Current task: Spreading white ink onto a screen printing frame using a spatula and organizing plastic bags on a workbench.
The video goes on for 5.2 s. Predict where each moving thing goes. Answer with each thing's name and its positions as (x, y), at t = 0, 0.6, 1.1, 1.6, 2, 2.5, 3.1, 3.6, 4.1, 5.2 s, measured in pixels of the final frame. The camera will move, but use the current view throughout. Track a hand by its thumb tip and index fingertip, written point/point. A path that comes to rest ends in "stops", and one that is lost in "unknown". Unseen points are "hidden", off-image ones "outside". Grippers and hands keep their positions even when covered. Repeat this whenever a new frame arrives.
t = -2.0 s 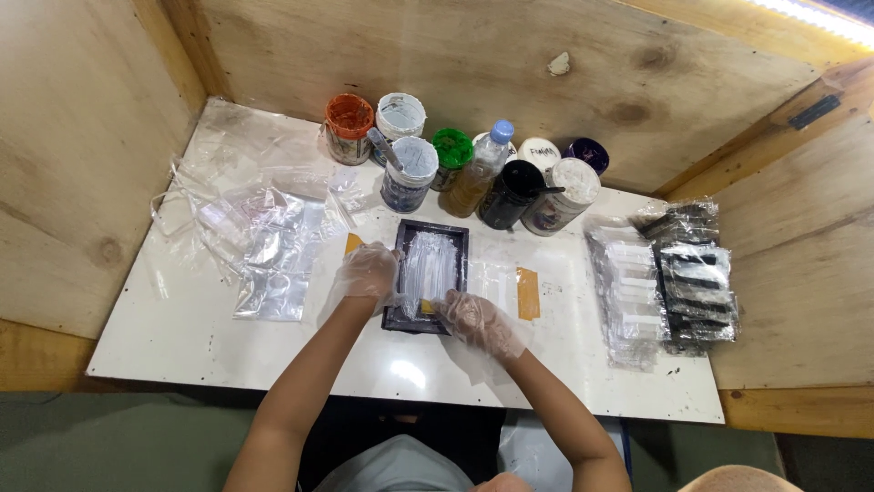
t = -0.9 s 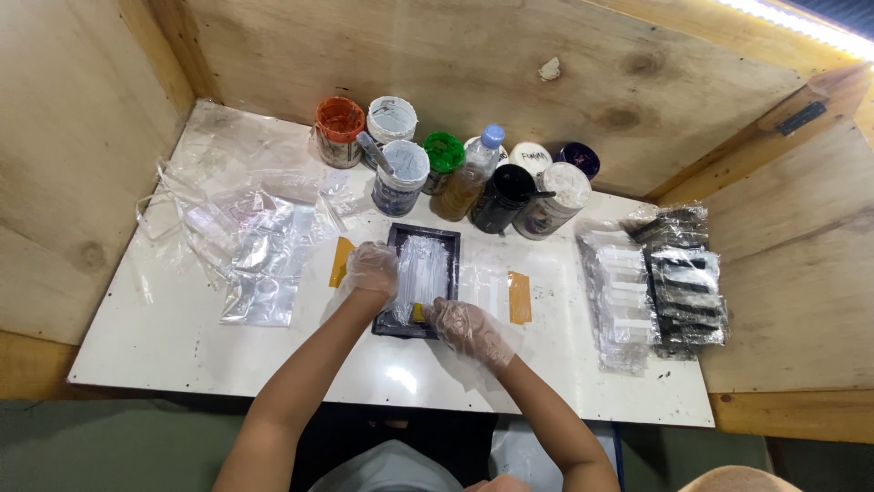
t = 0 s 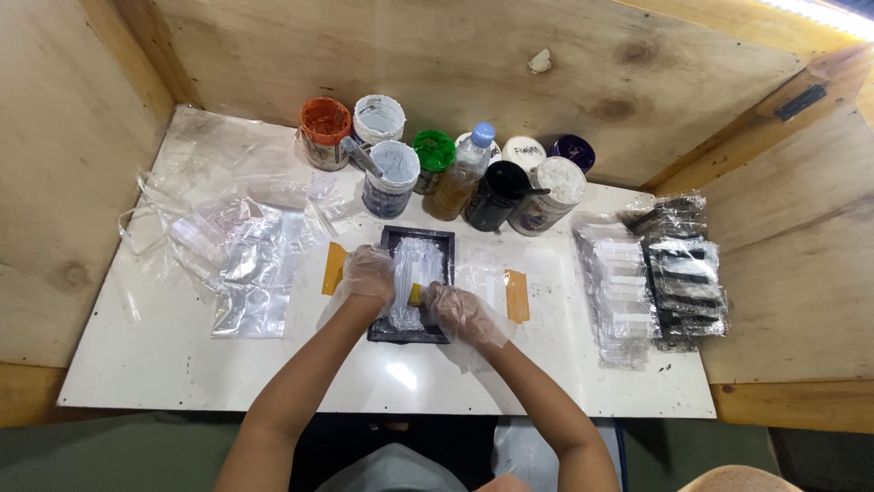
small yellow-bladed spatula: (419, 294) (406, 322) (412, 273) (386, 349) (398, 280) (384, 292) (377, 359) (389, 276) (389, 298) (409, 243)
left hand: (383, 270)/(379, 264) (376, 256)/(377, 263) (379, 265)/(377, 262) (375, 251)/(376, 256) (382, 267)/(375, 263) (383, 263)/(377, 265) (378, 251)/(374, 261) (374, 267)/(372, 267) (383, 263)/(379, 261) (375, 254)/(376, 261)
right hand: (436, 286)/(444, 296) (433, 289)/(441, 293) (425, 264)/(435, 275) (408, 300)/(429, 311) (432, 241)/(438, 249) (403, 258)/(421, 277) (417, 296)/(433, 301) (425, 242)/(432, 253) (437, 269)/(448, 275) (428, 235)/(433, 225)

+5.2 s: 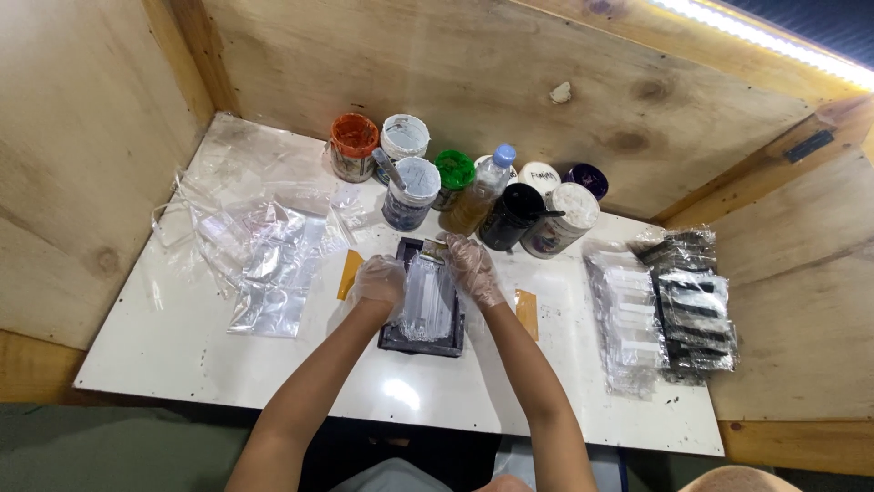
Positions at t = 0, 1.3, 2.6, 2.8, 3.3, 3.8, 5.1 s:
black screen printing frame: (425, 297) (439, 297) (408, 289) (370, 287) (375, 287) (393, 287) (394, 288)
small yellow-bladed spatula: (434, 250) (425, 231) stops
left hand: (394, 263)/(394, 271) (412, 299)/(397, 271) (379, 298)/(373, 275) (342, 294)/(333, 277) (342, 294)/(334, 277) (360, 290)/(353, 276) (363, 294)/(354, 273)
right hand: (444, 251)/(449, 241) (536, 300)/(539, 281) (516, 303)/(520, 295) (516, 302)/(519, 295) (517, 298)/(521, 292) (518, 295)/(522, 289) (526, 295)/(524, 290)

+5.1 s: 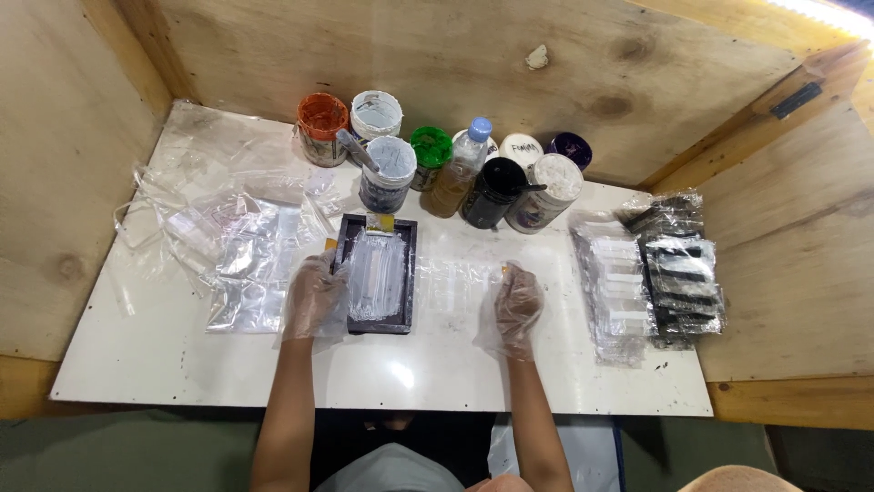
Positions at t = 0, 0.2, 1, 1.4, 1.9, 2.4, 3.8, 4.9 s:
small yellow-bladed spatula: (380, 220) (380, 220) (372, 246) (363, 260) (365, 300) (355, 297) (337, 236) (337, 236)
left hand: (344, 282)/(333, 261) (345, 282)/(335, 259) (345, 277)/(342, 265) (342, 281)/(336, 276) (349, 292)/(331, 276) (345, 283)/(330, 268) (328, 262)/(321, 269) (341, 281)/(329, 281)
right hand: (508, 271)/(506, 266) (460, 257)/(456, 254) (390, 243)/(394, 241) (388, 254)/(397, 254) (394, 292)/(396, 288) (400, 273)/(399, 269) (510, 265)/(497, 251) (496, 271)/(500, 265)

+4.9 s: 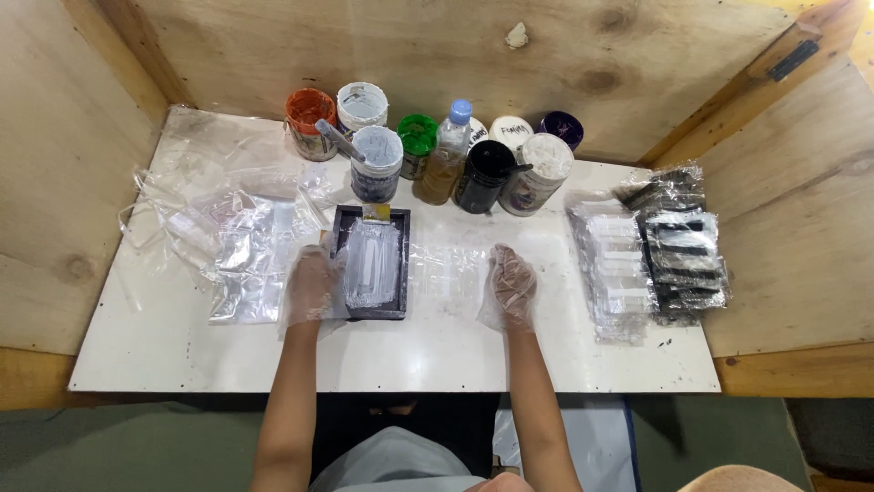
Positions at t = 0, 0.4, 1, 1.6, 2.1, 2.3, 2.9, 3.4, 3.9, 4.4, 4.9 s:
black screen printing frame: (370, 262) (367, 259) (300, 265) (311, 272) (319, 278) (316, 278) (317, 282) (310, 277) stops
clear plastic sheet with white printed stripes: (444, 272) (444, 272) (428, 266) (431, 267) (438, 270) (436, 270) (451, 263) (464, 264) (477, 263) (478, 262) (479, 246)
left hand: (340, 268)/(329, 270) (342, 266)/(323, 265) (267, 269)/(250, 261) (279, 275)/(262, 271) (283, 290)/(271, 278) (285, 289)/(271, 274) (285, 292)/(264, 290) (384, 263)/(370, 232) (417, 259)/(416, 239) (420, 254)/(412, 241) (405, 224)/(408, 231)
right hand: (491, 252)/(495, 246) (490, 255)/(494, 251) (496, 250)/(494, 243) (497, 254)/(498, 240) (504, 251)/(502, 238) (506, 251)/(504, 238) (538, 251)/(539, 241) (550, 256)/(554, 244) (562, 253)/(567, 244) (565, 252)/(571, 244) (569, 253)/(574, 244)

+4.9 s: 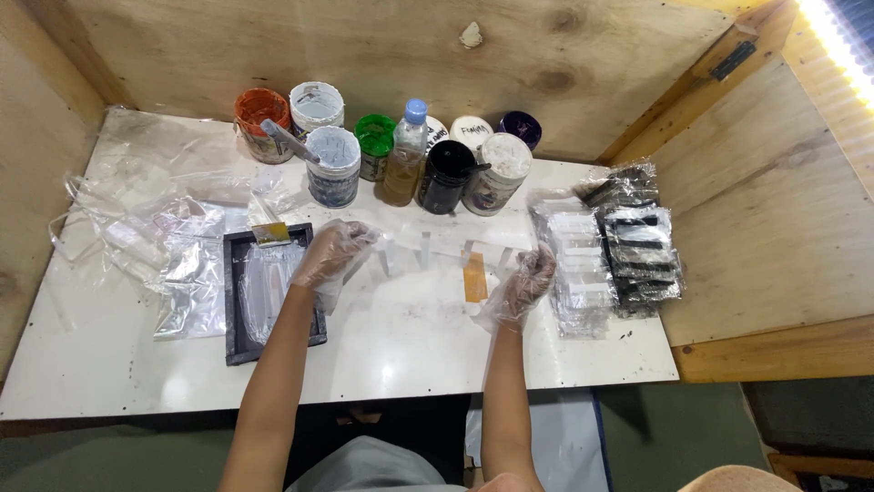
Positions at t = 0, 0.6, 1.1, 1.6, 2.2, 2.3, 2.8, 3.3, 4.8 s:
clear plastic sheet with white printed stripes: (444, 251) (437, 247) (440, 243) (515, 241) (601, 229) (609, 226) (624, 208) (613, 206) (572, 240)
left hand: (370, 231)/(373, 237) (356, 227)/(351, 227) (372, 213)/(366, 214) (477, 200)/(473, 198) (590, 148)/(585, 148) (606, 136)/(602, 142) (610, 102)/(597, 107) (642, 125)/(648, 128) (571, 165)/(566, 168)
right hand: (534, 254)/(539, 246) (528, 252)/(537, 241) (524, 251)/(535, 241) (581, 267)/(599, 262) (645, 291)/(661, 290) (649, 296)/(663, 294) (655, 290)/(661, 291) (612, 272)/(643, 263) (614, 283)/(642, 284)

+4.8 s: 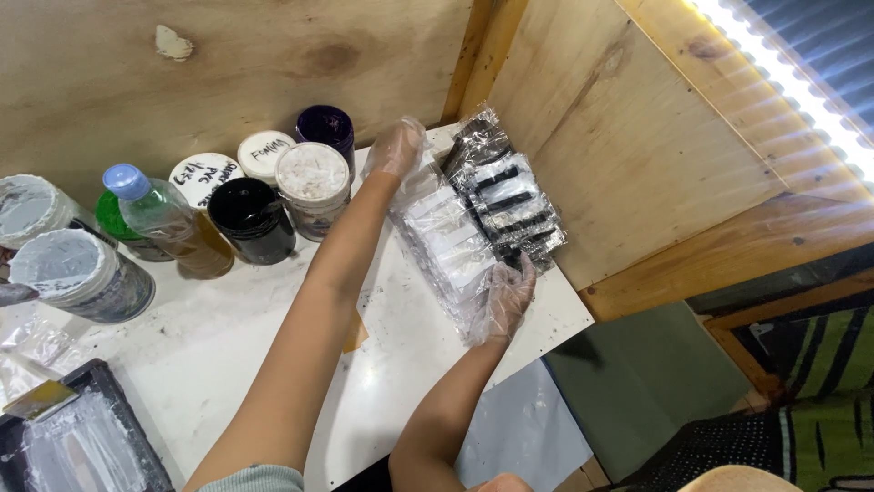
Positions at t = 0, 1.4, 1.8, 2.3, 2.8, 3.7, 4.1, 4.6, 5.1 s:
black screen printing frame: (71, 440) (71, 440) (71, 440) (71, 440) (139, 439) (357, 320) (396, 305) (386, 322) (386, 322)
clear plastic sheet with white printed stripes: (444, 232) (445, 269) stops
left hand: (413, 148)/(410, 153) (342, 224)/(360, 217) (38, 430)/outside outside outside (334, 351)/(316, 330) (382, 331)/(366, 309) (184, 354)/(209, 318) (81, 422)/(71, 387)
right hand: (499, 264)/(527, 253) (541, 290)/(556, 283) (414, 292)/(431, 271) (383, 293)/(403, 272) (396, 294)/(413, 274) (464, 291)/(470, 276) (442, 288)/(441, 279) (278, 357)/(275, 340) (174, 480)/(181, 474)

